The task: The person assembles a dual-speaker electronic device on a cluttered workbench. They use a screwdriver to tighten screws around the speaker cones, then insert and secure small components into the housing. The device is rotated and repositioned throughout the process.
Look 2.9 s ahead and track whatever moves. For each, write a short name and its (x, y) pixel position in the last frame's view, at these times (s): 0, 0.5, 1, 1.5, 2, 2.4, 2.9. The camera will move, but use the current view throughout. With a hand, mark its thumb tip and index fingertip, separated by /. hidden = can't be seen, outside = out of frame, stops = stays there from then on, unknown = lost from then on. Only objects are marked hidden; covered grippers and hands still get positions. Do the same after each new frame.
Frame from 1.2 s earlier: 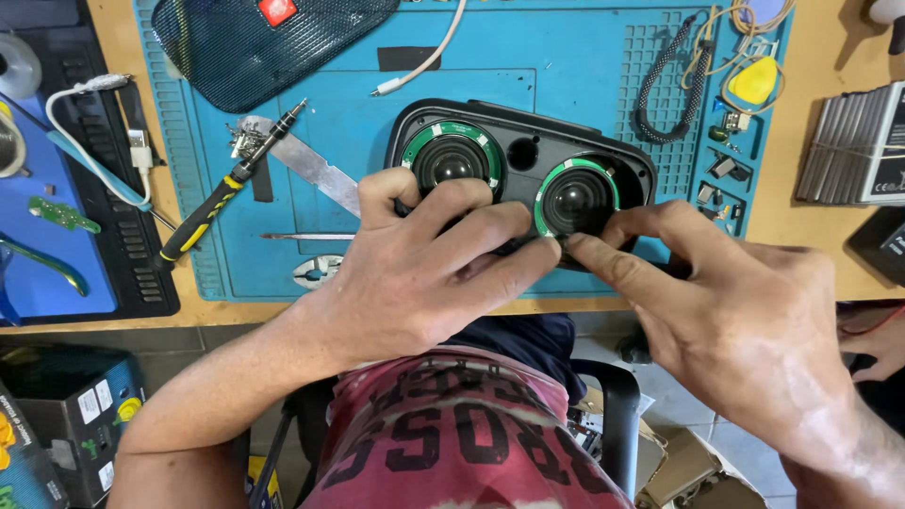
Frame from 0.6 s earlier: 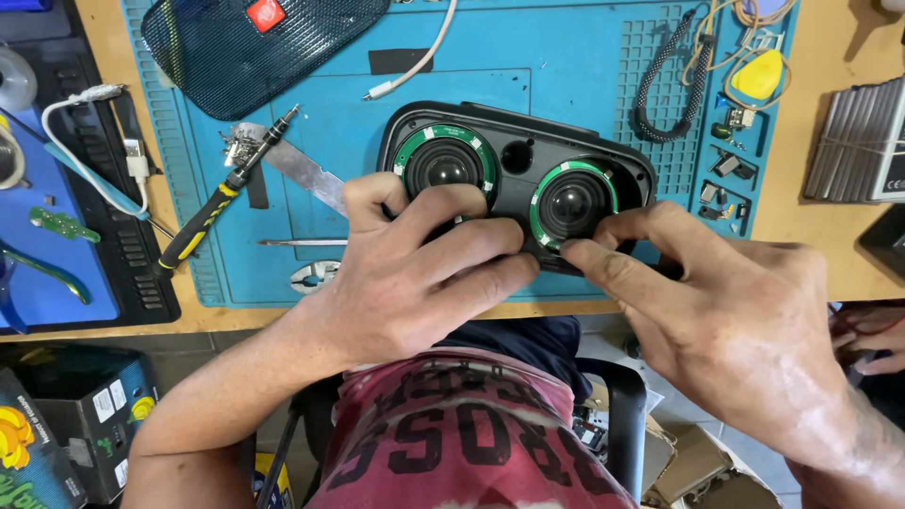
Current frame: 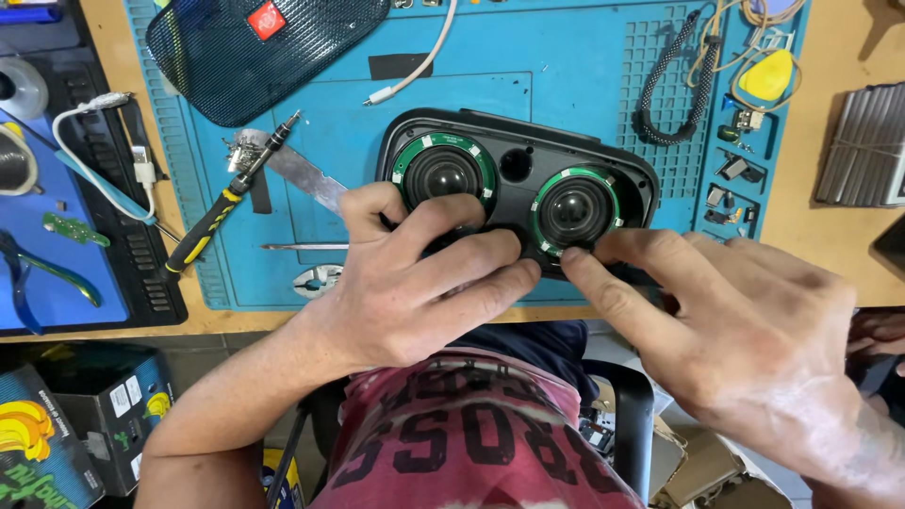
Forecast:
black dual-speaker housing: (515, 194) (513, 194) (513, 193) (508, 193) (491, 191) (494, 188) (499, 188)
left hand: (521, 262)/(530, 268) (514, 256)/(526, 271) (520, 257)/(519, 269) (471, 251)/(485, 267) (381, 217)/(417, 250) (389, 229)/(411, 251) (376, 218)/(409, 243)
right hand: (640, 249)/(577, 251) (628, 265)/(567, 255) (641, 257)/(567, 249) (648, 258)/(569, 250) (555, 250)/(531, 246) (580, 233)/(519, 235) (597, 243)/(518, 237)

